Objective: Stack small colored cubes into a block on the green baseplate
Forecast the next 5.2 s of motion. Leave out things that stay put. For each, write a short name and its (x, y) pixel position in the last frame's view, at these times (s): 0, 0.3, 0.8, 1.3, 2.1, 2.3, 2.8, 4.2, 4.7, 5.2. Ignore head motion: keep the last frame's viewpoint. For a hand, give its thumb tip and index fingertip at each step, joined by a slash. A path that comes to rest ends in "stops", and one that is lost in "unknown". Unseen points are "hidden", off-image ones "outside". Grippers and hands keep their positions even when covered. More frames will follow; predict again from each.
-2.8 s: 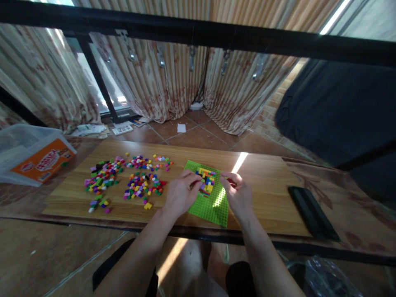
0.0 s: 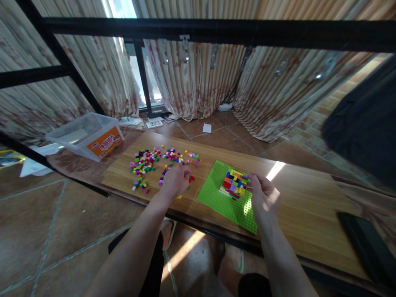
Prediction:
left hand: (187, 176)/(191, 175) (191, 178)/(194, 180) (202, 175)/(204, 178) (197, 172)/(197, 173) (232, 180)/(235, 180) (233, 181)/(236, 180) (231, 182)/(238, 179) (225, 179)/(232, 171) (186, 173)/(190, 169) (193, 175)/(193, 176)
right hand: (253, 176)/(250, 175) (251, 177)/(249, 176) (252, 177)/(249, 175) (252, 179)/(249, 177) (251, 178)/(247, 177) (250, 179)/(246, 176) (242, 178)/(247, 172) (237, 177)/(242, 172) (258, 176)/(254, 175) (254, 176)/(250, 176)

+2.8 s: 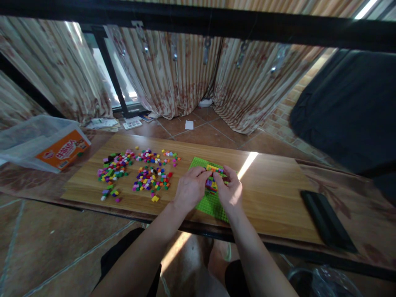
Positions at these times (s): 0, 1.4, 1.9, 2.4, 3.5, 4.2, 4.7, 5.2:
left hand: (207, 178)/(213, 174) (200, 177)/(207, 168) (162, 174)/(167, 170) (170, 176)/(170, 176) (200, 174)/(206, 175) (205, 175)/(209, 177) (205, 176)/(210, 177) (200, 178)/(210, 175)
right hand: (217, 173)/(222, 166) (212, 173)/(218, 167) (230, 169)/(229, 168) (228, 170)/(226, 170) (225, 171)/(224, 169) stops

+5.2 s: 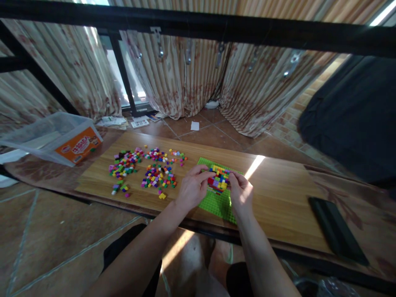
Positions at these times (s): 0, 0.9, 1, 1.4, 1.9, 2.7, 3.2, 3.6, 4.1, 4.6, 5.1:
left hand: (207, 179)/(216, 176) (166, 181)/(174, 180) (165, 180)/(174, 179) (157, 171)/(165, 169) (170, 177)/(177, 177) (178, 179)/(184, 177) (186, 174)/(190, 172) (203, 179)/(205, 176) (206, 179)/(207, 177) (210, 176)/(212, 176) (212, 176)/(215, 176)
right hand: (230, 173)/(228, 173) (229, 174)/(229, 173) (229, 174)/(229, 173) (229, 174)/(229, 173) (229, 174)/(228, 173) (229, 173)/(228, 173) (231, 175)/(230, 170) (206, 178)/(205, 177) (223, 174)/(221, 178) (245, 171)/(243, 176) (244, 170)/(242, 175)

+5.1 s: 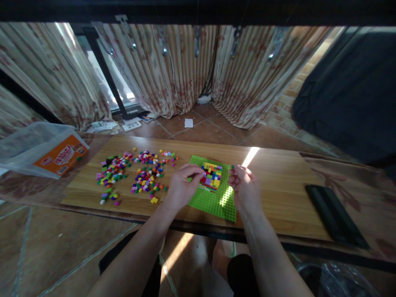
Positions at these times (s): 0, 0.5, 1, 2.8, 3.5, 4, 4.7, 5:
left hand: (203, 174)/(206, 175) (203, 174)/(206, 176) (203, 179)/(207, 178) (148, 186)/(152, 188) (148, 182)/(154, 185) (149, 180)/(153, 183) (180, 179)/(180, 187) (192, 173)/(189, 183)
right hand: (235, 166)/(234, 170) (234, 166)/(233, 170) (230, 167)/(229, 171) (156, 206)/(153, 201) (162, 198)/(159, 197) (152, 201)/(150, 197) (194, 182)/(192, 175) (239, 165)/(236, 166)

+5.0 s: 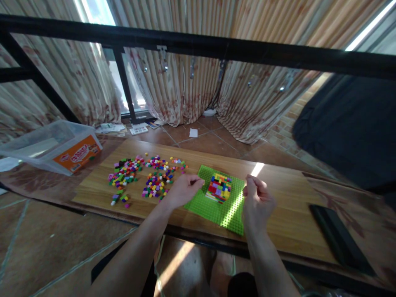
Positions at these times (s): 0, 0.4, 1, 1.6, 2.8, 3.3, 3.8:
left hand: (204, 182)/(200, 192) (212, 181)/(209, 191) (218, 182)/(212, 182) (219, 181)/(213, 183) (204, 174)/(204, 181) (167, 161)/(168, 166) (138, 160)/(138, 165)
right hand: (250, 179)/(247, 179) (247, 179)/(243, 179) (233, 180)/(227, 178) (233, 180)/(227, 179) (236, 176)/(231, 176) (196, 194)/(190, 192) (181, 199)/(178, 197)

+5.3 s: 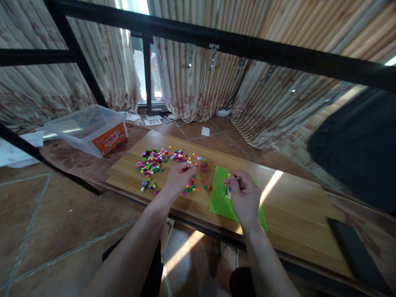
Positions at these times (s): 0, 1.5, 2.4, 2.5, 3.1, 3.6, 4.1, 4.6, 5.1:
yellow cube: (229, 175) (235, 185) (236, 183) (227, 207) (220, 208) hidden hidden hidden hidden
left hand: (199, 169)/(197, 173) (230, 186)/(233, 186) (232, 186)/(235, 188) (232, 186)/(235, 188) (218, 213)/(223, 212) (227, 190)/(227, 189) (193, 174)/(196, 172) (179, 172)/(185, 169) (180, 173)/(186, 172)
right hand: (232, 176)/(229, 173) (240, 188)/(236, 187) (245, 186)/(248, 180) (244, 186)/(247, 179) (258, 185)/(254, 182) (256, 186)/(252, 182) (220, 189)/(213, 185) (197, 172)/(191, 170) (192, 174)/(190, 174)

